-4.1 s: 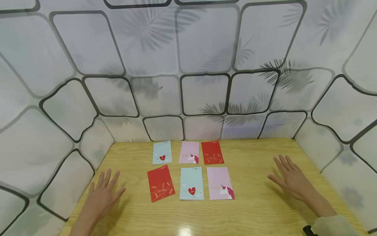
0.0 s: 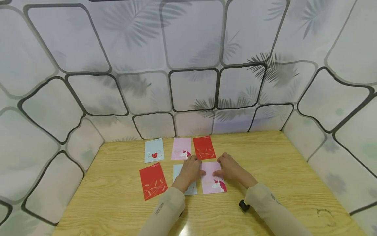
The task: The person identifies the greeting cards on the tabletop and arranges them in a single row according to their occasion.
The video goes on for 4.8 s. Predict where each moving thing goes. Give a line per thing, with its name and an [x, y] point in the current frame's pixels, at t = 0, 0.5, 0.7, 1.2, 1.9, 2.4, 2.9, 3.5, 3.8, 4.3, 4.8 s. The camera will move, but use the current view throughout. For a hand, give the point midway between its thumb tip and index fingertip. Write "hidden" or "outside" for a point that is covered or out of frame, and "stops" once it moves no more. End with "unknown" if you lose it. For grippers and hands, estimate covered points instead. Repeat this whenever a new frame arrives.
pink unicorn greeting card: [213, 178] [213, 178] [213, 177] [215, 174] [242, 165] [257, 167] [260, 172] [265, 177] [267, 178] [267, 179] [270, 179]
left hand: [203, 168] [204, 167] [204, 166] [207, 157] [231, 145] [244, 149] [245, 160] [251, 171] [253, 172] stops
right hand: [215, 169] [216, 168] [216, 167] [223, 160] [250, 146] [262, 149] [263, 156] [264, 162] [266, 163] [267, 164] [269, 164]

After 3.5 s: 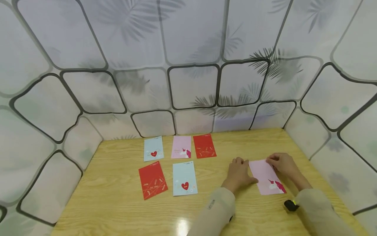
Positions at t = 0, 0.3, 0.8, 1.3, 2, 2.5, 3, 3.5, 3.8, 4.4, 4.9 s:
left hand: [253, 170] [255, 171] [255, 171] [257, 171] [254, 167] [234, 155] [200, 143] [175, 134] [168, 131] [163, 130] [165, 135]
right hand: [266, 161] [267, 162] [269, 162] [270, 163] [273, 158] [273, 148] [248, 138] [221, 132] [210, 128] [199, 130] [195, 135]

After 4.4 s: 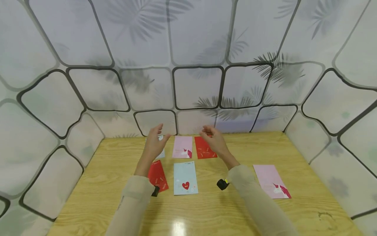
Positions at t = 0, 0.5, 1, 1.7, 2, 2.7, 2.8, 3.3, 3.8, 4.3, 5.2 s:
pink unicorn greeting card: [183, 147] [183, 147] [183, 147] [183, 147] [183, 147] [183, 147] [183, 147] [183, 147] [183, 145] [182, 142] [184, 137]
left hand: [166, 129] [167, 134] [170, 140] [175, 145] [176, 148] [174, 148] [173, 147] [172, 146] [174, 145] [173, 143] [176, 138]
right hand: [201, 130] [197, 136] [193, 144] [189, 148] [190, 153] [189, 151] [189, 152] [188, 152] [188, 152] [188, 147] [192, 136]

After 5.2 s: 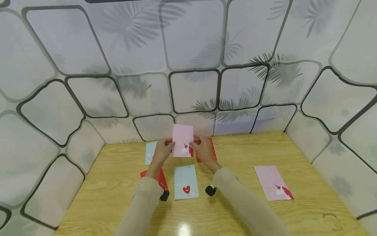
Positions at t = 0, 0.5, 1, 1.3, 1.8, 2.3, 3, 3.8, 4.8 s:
pink unicorn greeting card: [183, 140] [184, 144] [182, 150] [182, 153] [183, 155] [188, 158] [202, 160] [224, 167] [241, 176]
left hand: [175, 141] [176, 144] [172, 139] [170, 138] [172, 139] [177, 142] [190, 143] [212, 149] [229, 159]
right hand: [191, 139] [192, 142] [190, 146] [190, 148] [191, 148] [196, 144] [210, 143] [230, 149] [246, 158]

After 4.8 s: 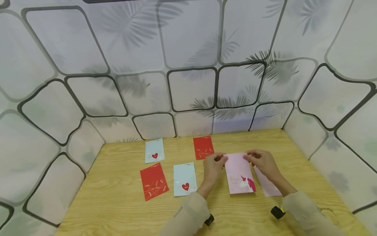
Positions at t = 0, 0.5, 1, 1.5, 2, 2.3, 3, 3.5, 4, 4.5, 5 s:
pink unicorn greeting card: [239, 173] [242, 177] stops
left hand: [227, 156] [230, 161] [230, 164] [229, 164] [229, 165] [228, 165] [228, 165] [222, 156] [204, 152] [183, 152] [173, 155]
right hand: [244, 155] [246, 159] [247, 163] [246, 163] [247, 164] [247, 164] [247, 164] [247, 158] [240, 153] [223, 153] [209, 154]

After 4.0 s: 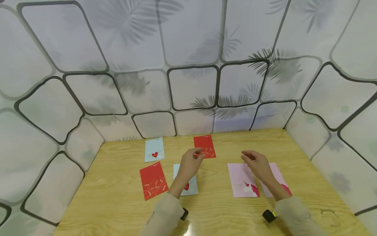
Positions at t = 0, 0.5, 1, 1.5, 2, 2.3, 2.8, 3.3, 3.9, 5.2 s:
light blue greeting card with red heart: [185, 180] [185, 180] [185, 180] [185, 180] [185, 180] [185, 180] [185, 179] [183, 180] [192, 177] [218, 177]
left hand: [204, 152] [183, 151] [173, 154] [172, 156] [175, 161] [175, 163] [177, 167] [177, 166] [184, 157] [207, 158]
right hand: [241, 154] [224, 153] [209, 154] [199, 158] [195, 162] [194, 165] [192, 166] [193, 166] [200, 159] [225, 157]

